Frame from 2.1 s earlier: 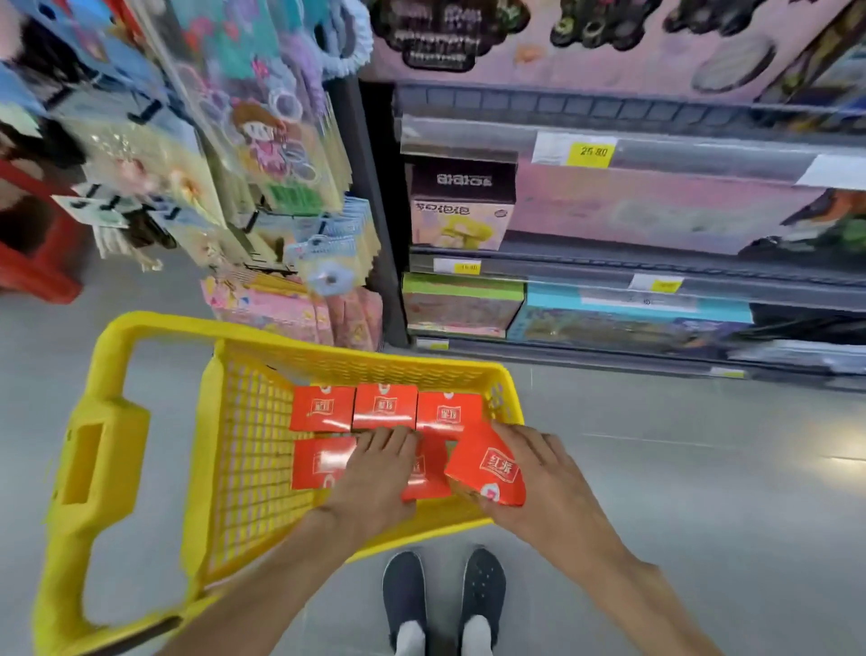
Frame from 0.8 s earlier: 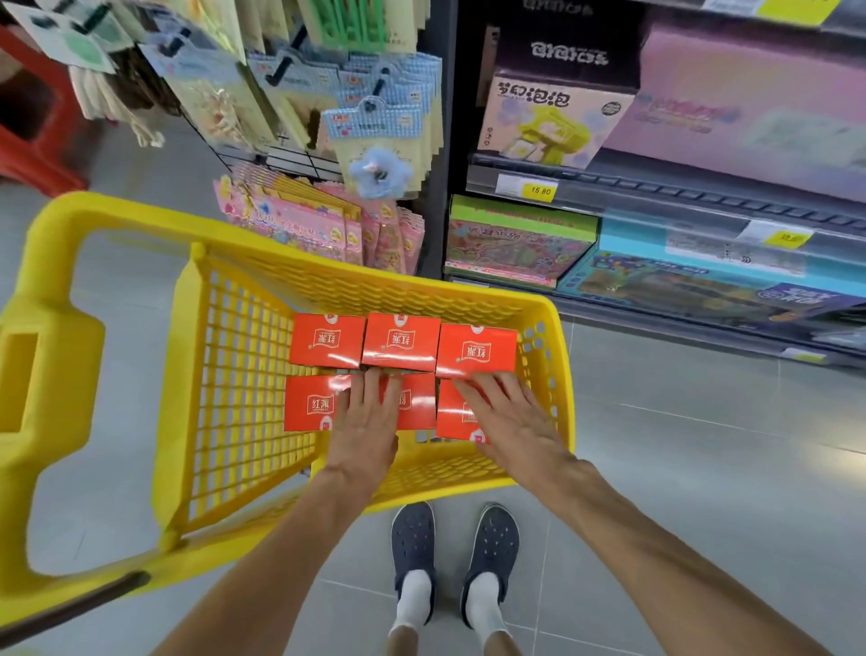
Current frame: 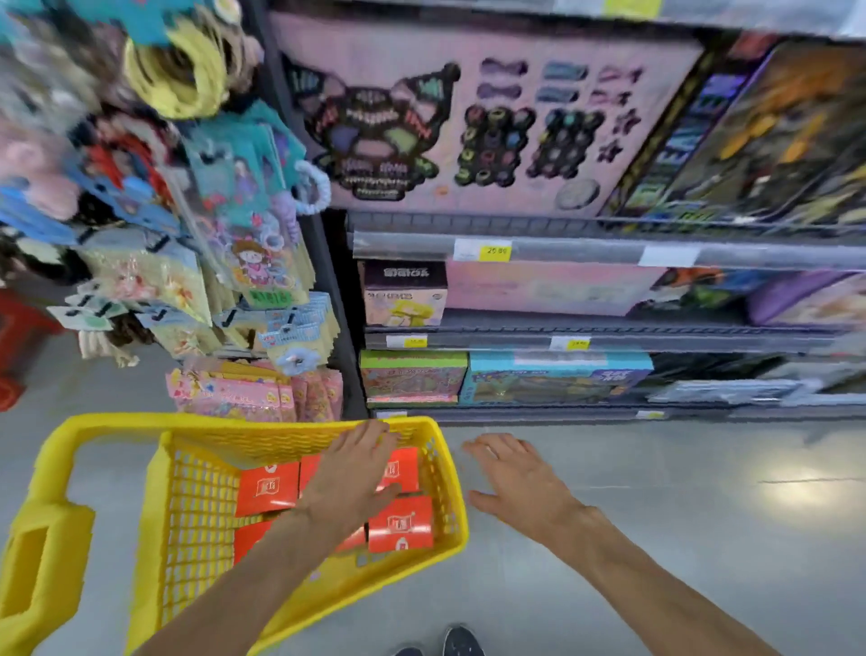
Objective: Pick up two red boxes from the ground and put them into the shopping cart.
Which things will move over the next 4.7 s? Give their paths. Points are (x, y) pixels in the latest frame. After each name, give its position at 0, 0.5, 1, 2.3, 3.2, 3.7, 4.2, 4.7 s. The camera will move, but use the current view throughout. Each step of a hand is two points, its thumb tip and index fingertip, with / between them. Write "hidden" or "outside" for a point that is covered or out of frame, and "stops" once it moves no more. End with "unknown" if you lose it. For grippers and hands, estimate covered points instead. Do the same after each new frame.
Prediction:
left hand: (399, 488)/(399, 438) outside unknown
right hand: (465, 489)/(463, 438) outside unknown

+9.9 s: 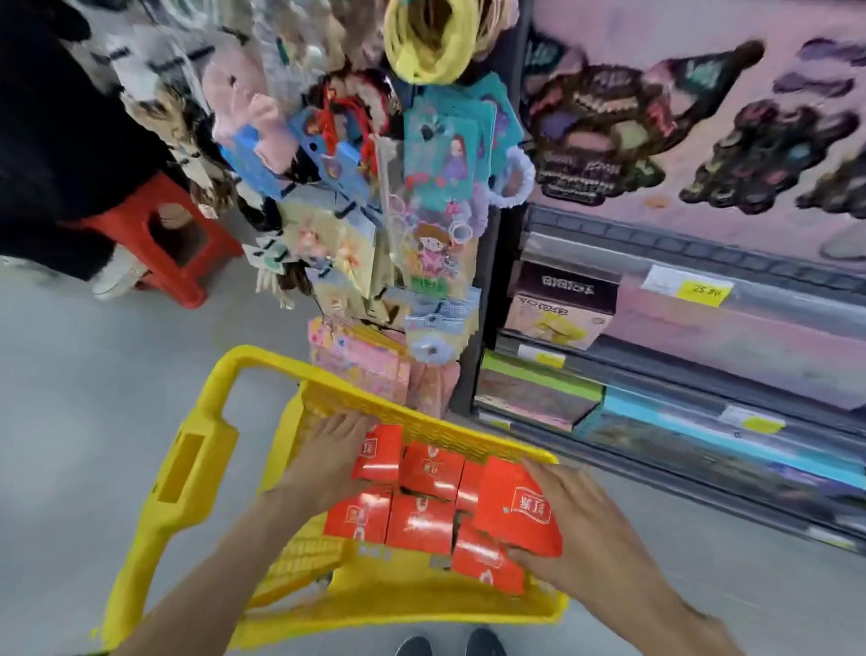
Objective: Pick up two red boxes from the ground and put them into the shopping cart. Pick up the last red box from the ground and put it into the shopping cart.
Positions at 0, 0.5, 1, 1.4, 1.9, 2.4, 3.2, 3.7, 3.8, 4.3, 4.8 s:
red box: (377, 453) (359, 444) (359, 444) (362, 451) stops
red box: (518, 506) (454, 475) (406, 445) (417, 451) stops
left hand: (390, 486)/(375, 424) (356, 477)/(357, 411) (351, 475)/(356, 409) (376, 465)/(381, 392) outside unknown
right hand: (505, 551)/(526, 446) (435, 506)/(463, 428) (393, 476)/(411, 409) (413, 481)/(433, 402) outside unknown

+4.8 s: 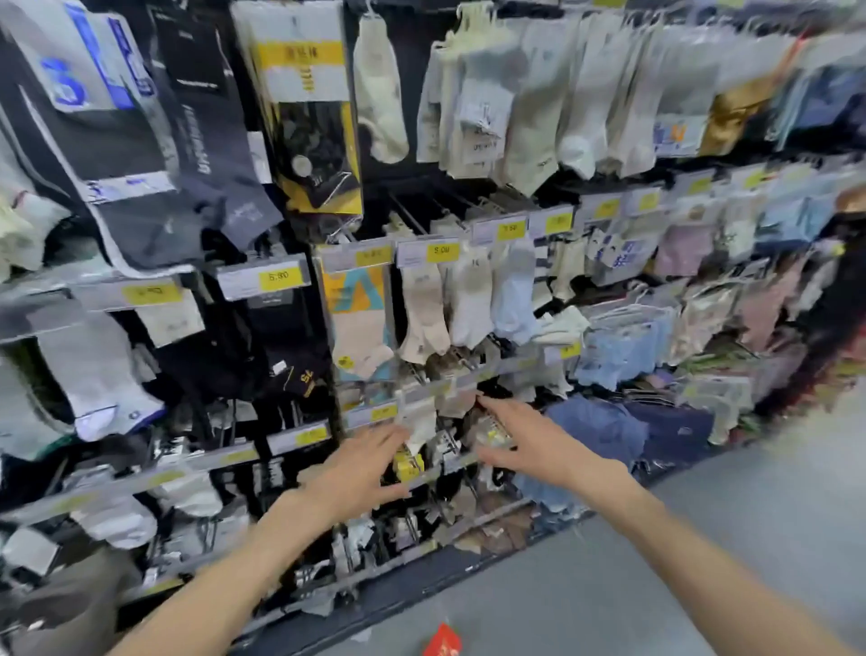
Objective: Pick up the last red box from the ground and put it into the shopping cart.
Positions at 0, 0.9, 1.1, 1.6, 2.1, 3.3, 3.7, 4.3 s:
red box: (442, 642) (442, 642) (448, 646) (489, 622) (681, 553) outside outside outside
left hand: (415, 481)/(413, 421) (462, 654)/(441, 608) outside/(433, 622) (492, 643)/(483, 602) (665, 578)/(687, 536) outside outside outside
right hand: (475, 452)/(473, 397) (499, 598)/(508, 567) (509, 631)/(517, 595) (563, 628)/(572, 591) (835, 623)/(860, 573) outside outside outside

